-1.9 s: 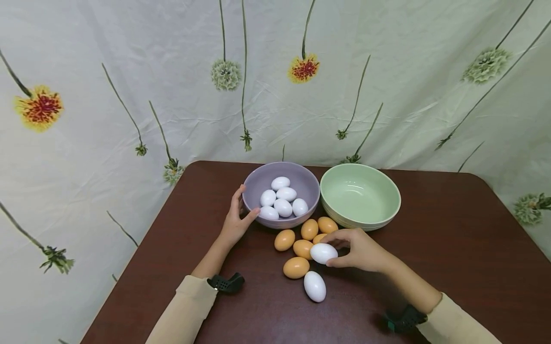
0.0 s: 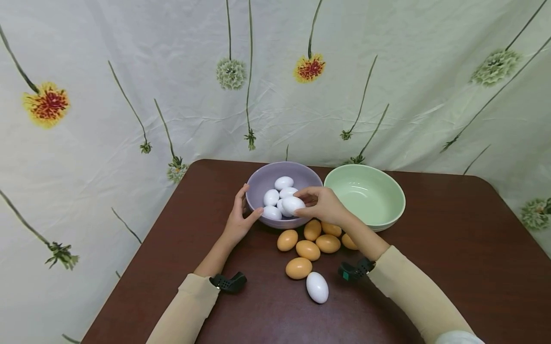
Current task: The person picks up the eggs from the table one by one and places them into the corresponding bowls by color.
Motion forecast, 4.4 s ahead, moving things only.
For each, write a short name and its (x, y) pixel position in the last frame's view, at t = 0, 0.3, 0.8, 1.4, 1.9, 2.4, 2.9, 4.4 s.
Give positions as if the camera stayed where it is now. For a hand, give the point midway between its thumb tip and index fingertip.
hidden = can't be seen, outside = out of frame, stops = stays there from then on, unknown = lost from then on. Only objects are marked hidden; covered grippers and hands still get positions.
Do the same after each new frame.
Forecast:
white egg: (293, 205) (291, 206) (289, 210) stops
right hand: (283, 204) (279, 206) (277, 209) (277, 215) (275, 214) (276, 205) (287, 209) (306, 272)

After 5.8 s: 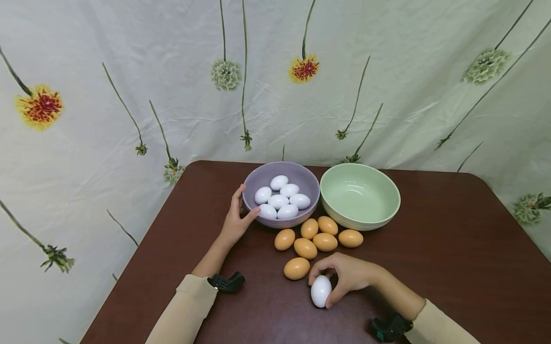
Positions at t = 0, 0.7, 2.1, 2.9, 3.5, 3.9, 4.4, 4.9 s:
white egg: (321, 290) (320, 270) (296, 204) (284, 197) (284, 201) (282, 204) (279, 208) (280, 210)
right hand: (308, 294) (306, 272) (281, 204) (268, 196) (267, 200) (268, 205) (269, 209) (267, 202)

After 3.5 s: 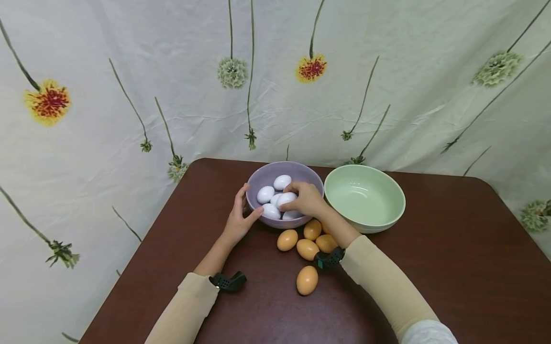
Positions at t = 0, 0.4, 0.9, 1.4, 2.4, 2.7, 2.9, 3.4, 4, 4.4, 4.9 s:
right hand: (271, 200) (271, 205) (273, 208) (271, 202) (301, 184) (317, 182) (330, 179) (368, 179) (386, 195) (385, 200) (387, 199)

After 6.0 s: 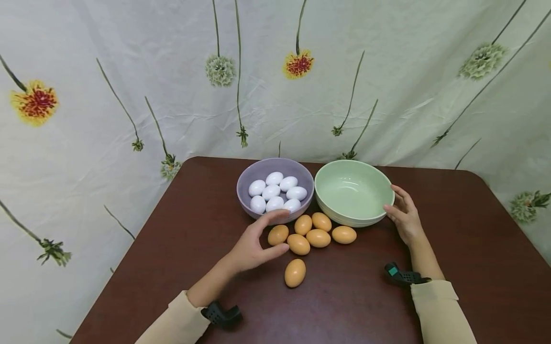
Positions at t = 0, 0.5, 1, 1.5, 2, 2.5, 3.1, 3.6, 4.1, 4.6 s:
brown egg: (295, 273) (295, 273) (294, 273) (297, 268) (314, 243) (328, 214) (346, 198) (357, 191) (362, 196) (360, 203)
left hand: (277, 229) (291, 271) (290, 277) (293, 271) (310, 246) (324, 215) (343, 197) (354, 190) (359, 197) (355, 206)

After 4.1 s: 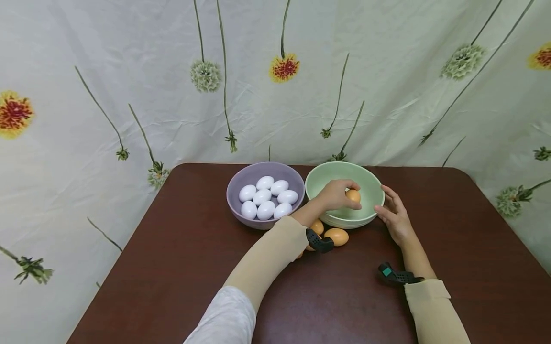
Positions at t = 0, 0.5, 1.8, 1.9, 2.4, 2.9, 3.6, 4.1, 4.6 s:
left hand: (349, 198) (346, 207) (344, 195) (342, 198) (323, 211) (299, 227) (265, 242) stops

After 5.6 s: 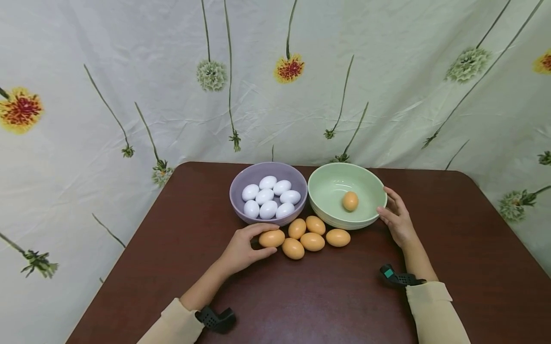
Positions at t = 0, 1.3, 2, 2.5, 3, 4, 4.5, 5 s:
brown egg: (272, 239) (301, 209) (322, 195) (334, 191) (341, 194) (344, 209) stops
left hand: (267, 239) (295, 209) (317, 194) (329, 190) (336, 193) (337, 211) stops

